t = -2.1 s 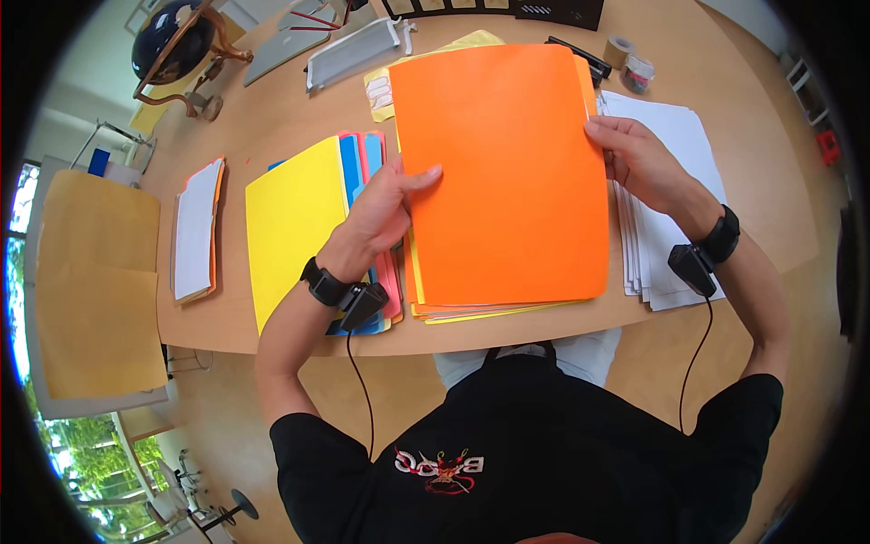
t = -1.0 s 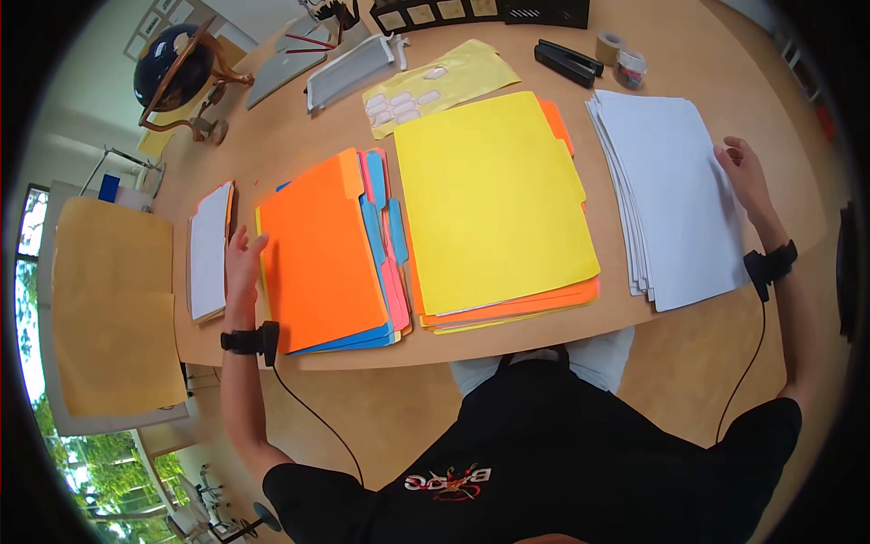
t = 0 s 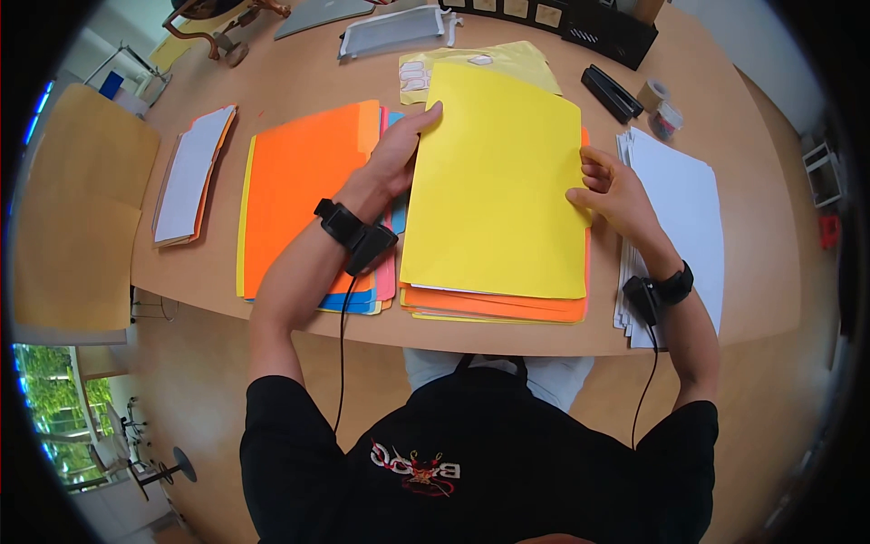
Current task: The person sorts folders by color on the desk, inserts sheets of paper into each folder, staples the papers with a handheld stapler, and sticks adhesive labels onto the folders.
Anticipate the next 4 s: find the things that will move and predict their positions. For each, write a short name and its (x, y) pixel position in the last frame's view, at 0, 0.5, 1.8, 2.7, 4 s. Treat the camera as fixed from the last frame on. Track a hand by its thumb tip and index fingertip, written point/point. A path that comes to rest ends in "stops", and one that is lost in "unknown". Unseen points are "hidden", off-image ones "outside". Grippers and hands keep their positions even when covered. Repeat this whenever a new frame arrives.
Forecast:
yellow folder: (498, 184) (505, 180) (516, 187) (309, 187) (311, 178)
white paper sheet: hidden hidden (508, 38) (688, 244) (706, 208)
left hand: (438, 107)/(456, 110) (429, 105)/(457, 108) (449, 109)/(465, 109) (254, 140)/(257, 137) (442, 100)/(463, 105)
right hand: (572, 194)/(583, 158) (603, 155)/(591, 141) (571, 191)/(572, 162) (724, 231)/(720, 228) (593, 172)/(581, 177)

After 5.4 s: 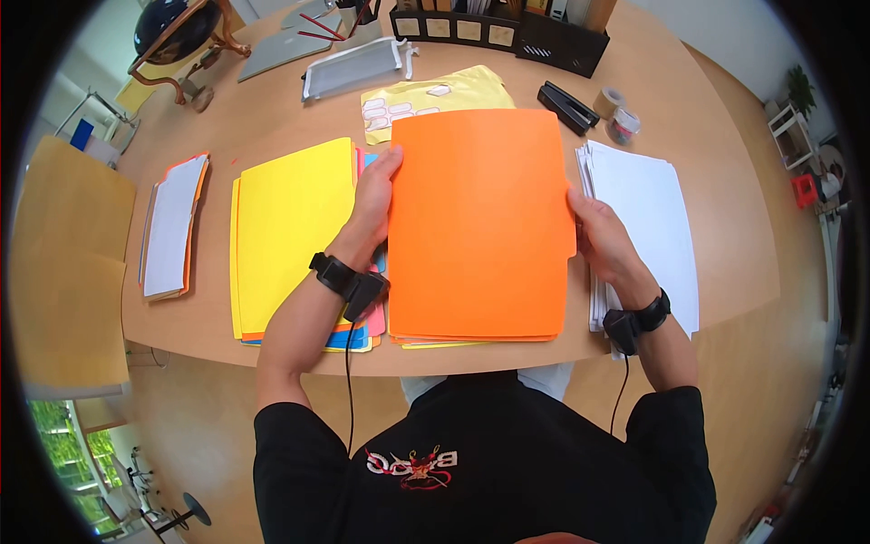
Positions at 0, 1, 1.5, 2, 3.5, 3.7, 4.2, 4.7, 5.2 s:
orange folder: (480, 224) (489, 213) (330, 216) (305, 233) (305, 233) (305, 233) (305, 233) (305, 233) hidden
white paper sheet: hidden (595, 188) (659, 241) (656, 245) (656, 245) (656, 245) (656, 245) (656, 245) hidden
orange folder: hidden hidden (485, 242) (485, 242) (478, 250) (474, 252) (509, 219) (498, 218) (301, 215)
white paper sheet: hidden hidden hidden hidden hidden hidden hidden (613, 151) (660, 225)
left hand: (397, 148)/(421, 146) (392, 142)/(418, 140) (236, 148)/(261, 142) (249, 195)/(241, 190) (432, 189)/(414, 166) (434, 192)/(413, 164) (412, 166)/(433, 163) (396, 162)/(421, 159) (224, 172)/(219, 156)
right hand: (558, 203)/(546, 206) (583, 179)/(571, 170) (695, 216)/(687, 217) (671, 242)/(690, 214) (574, 190)/(559, 174) (552, 201)/(539, 189) (594, 169)/(571, 165) (568, 203)/(565, 194) (694, 194)/(688, 192)

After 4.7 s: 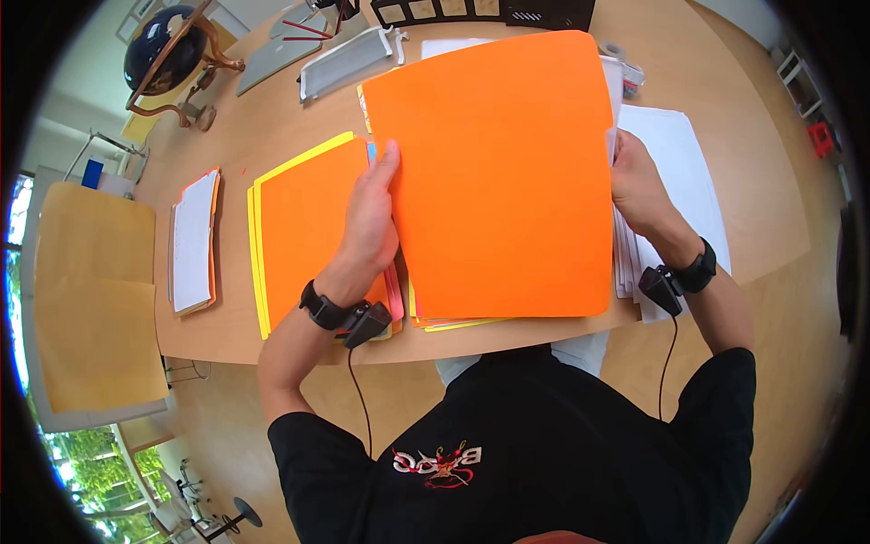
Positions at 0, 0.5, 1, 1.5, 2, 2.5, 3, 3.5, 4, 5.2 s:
orange folder: (495, 184) (306, 211) (319, 237) (319, 237) (319, 237) hidden hidden hidden hidden hidden
white paper sheet: (613, 102) (679, 178) (657, 212) (657, 212) (657, 212) hidden hidden hidden hidden hidden
red folder with label: hidden (494, 214) (494, 214) (488, 212) (467, 167) (315, 239) (312, 230) (312, 230) (312, 230) hidden
white paper sheet: hidden hidden hidden hidden (595, 148) (678, 201) (672, 174) (672, 174) (672, 174) hidden
plain red folder: hidden hidden hidden hidden hidden (494, 208) (494, 208) (486, 206) (498, 209) (310, 226)
white paper sheet: hidden hidden hidden hidden hidden hidden hidden hidden (594, 198) (668, 181)
left hand: (390, 145)/(417, 139) (230, 183)/(225, 168) (309, 170)/(310, 157) (435, 171)/(418, 161) (365, 138)/(372, 125) (245, 214)/(253, 203) (400, 177)/(391, 159) (443, 177)/(422, 156) (410, 146)/(431, 145) (365, 174)/(364, 155)
right hand: (572, 162)/(570, 153) (709, 141)/(704, 141) (659, 143)/(655, 126) (557, 157)/(550, 157) (621, 123)/(609, 125) (717, 157)/(711, 161) (586, 157)/(582, 143) (561, 150)/(557, 151) (586, 154)/(579, 160) (634, 138)/(621, 138)

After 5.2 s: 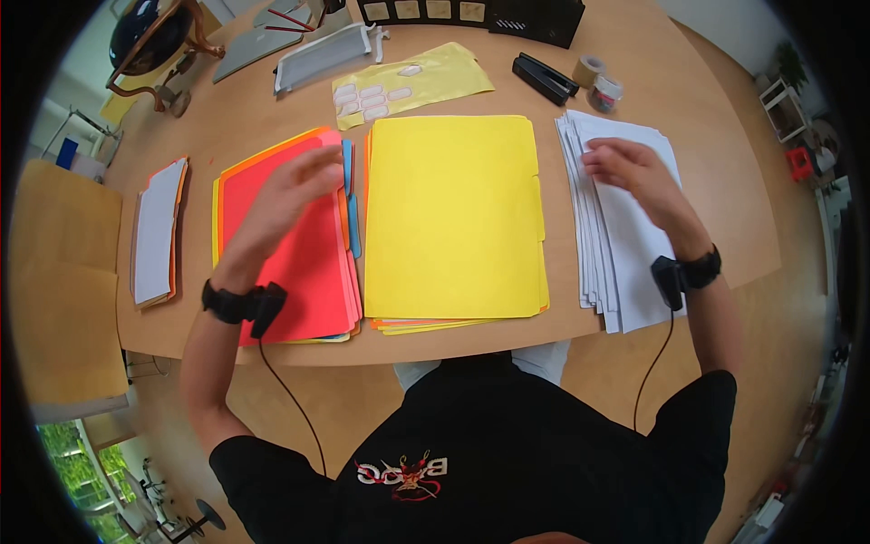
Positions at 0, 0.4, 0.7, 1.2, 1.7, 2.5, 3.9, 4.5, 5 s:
yellow folder: (454, 218) (459, 213) (450, 220) (462, 193) (480, 195) (261, 247) (261, 238) (261, 238) hidden
white paper sheet: hidden hidden hidden hidden hidden (656, 218) (652, 200) (652, 200) hidden
yellow folder: hidden hidden hidden hidden hidden (454, 218) (477, 203) (346, 158) (268, 246)
white paper sheet: hidden hidden hidden hidden hidden hidden hidden (629, 141) (647, 218)
left hand: (330, 171)/(331, 151) (397, 176)/(388, 161) (396, 171)/(380, 152) (376, 157)/(378, 147) (370, 146)/(393, 144) (192, 207)/(201, 207) (394, 159)/(403, 148) (215, 151)/(236, 138) (211, 213)/(206, 205)
right hand: (607, 150)/(594, 149) (543, 179)/(534, 175) (536, 190)/(535, 181) (547, 155)/(535, 147) (537, 179)/(542, 155) (684, 185)/(680, 185) (542, 155)/(530, 155) (697, 124)/(686, 118) (687, 180)/(682, 186)

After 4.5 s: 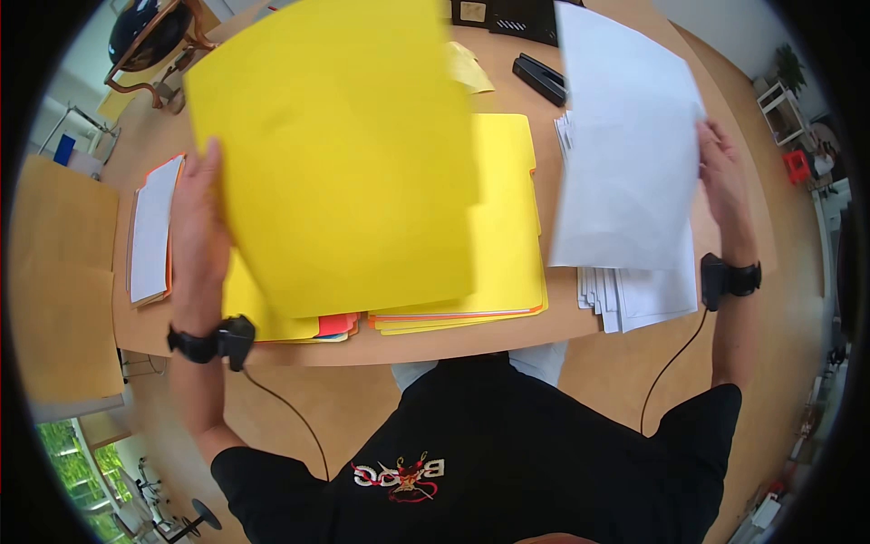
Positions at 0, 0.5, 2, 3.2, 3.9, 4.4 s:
yellow folder: (347, 156) (265, 244) (262, 233) (262, 233) hidden hidden
white paper sheet: (628, 143) (645, 220) (648, 199) (648, 199) hidden hidden
yellow folder: (503, 218) (503, 218) (463, 178) (477, 192) (254, 220) (272, 232)
white paper sheet: hidden hidden hidden hidden (663, 203) (632, 211)
left hand: (215, 147)/(237, 135) (209, 210)/(203, 203) (383, 152)/(360, 115) (382, 148)/(389, 138) (182, 193)/(184, 182) (275, 175)/(278, 161)
right hand: (696, 127)/(685, 121) (685, 182)/(680, 188) (552, 145)/(527, 154) (542, 171)/(553, 130) (695, 182)/(686, 182) (629, 183)/(629, 163)

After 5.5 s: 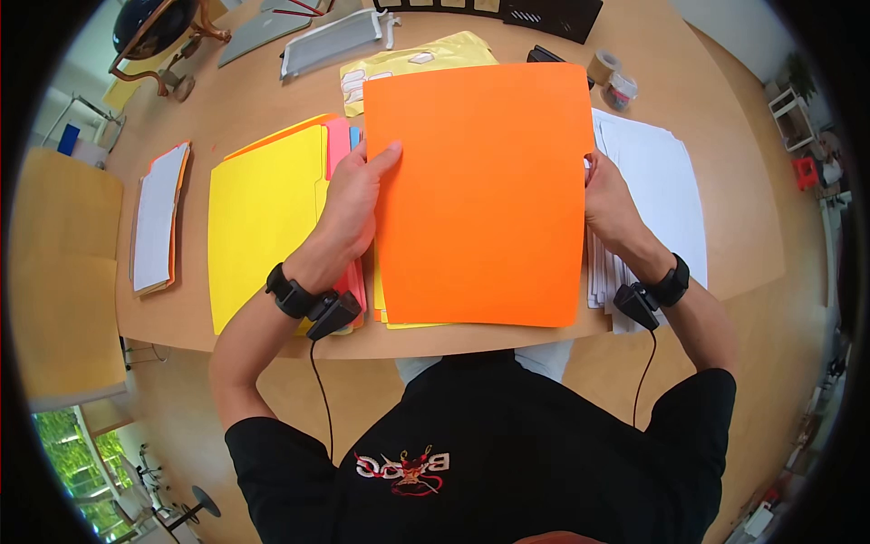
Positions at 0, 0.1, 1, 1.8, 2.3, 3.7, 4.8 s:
orange folder: (478, 194) (473, 196) (277, 231) (270, 214) (270, 214) hidden hidden
white paper sheet: hidden (582, 161) (660, 228) (662, 210) (662, 210) hidden hidden
yellow folder: hidden hidden (463, 207) (465, 206) (472, 185) (259, 237) (269, 221)
white paper sheet: hidden hidden hidden hidden hidden (661, 230) (662, 211)
left hand: (395, 141)/(405, 133) (390, 140)/(403, 134) (209, 201)/(209, 193) (391, 163)/(390, 151) (388, 143)/(393, 135) (201, 214)/(206, 204) (405, 161)/(392, 142)
right hand: (547, 188)/(560, 158) (553, 183)/(559, 158) (700, 202)/(703, 196) (557, 187)/(552, 179) (562, 164)/(546, 152) (699, 203)/(693, 207) (565, 197)/(550, 188)

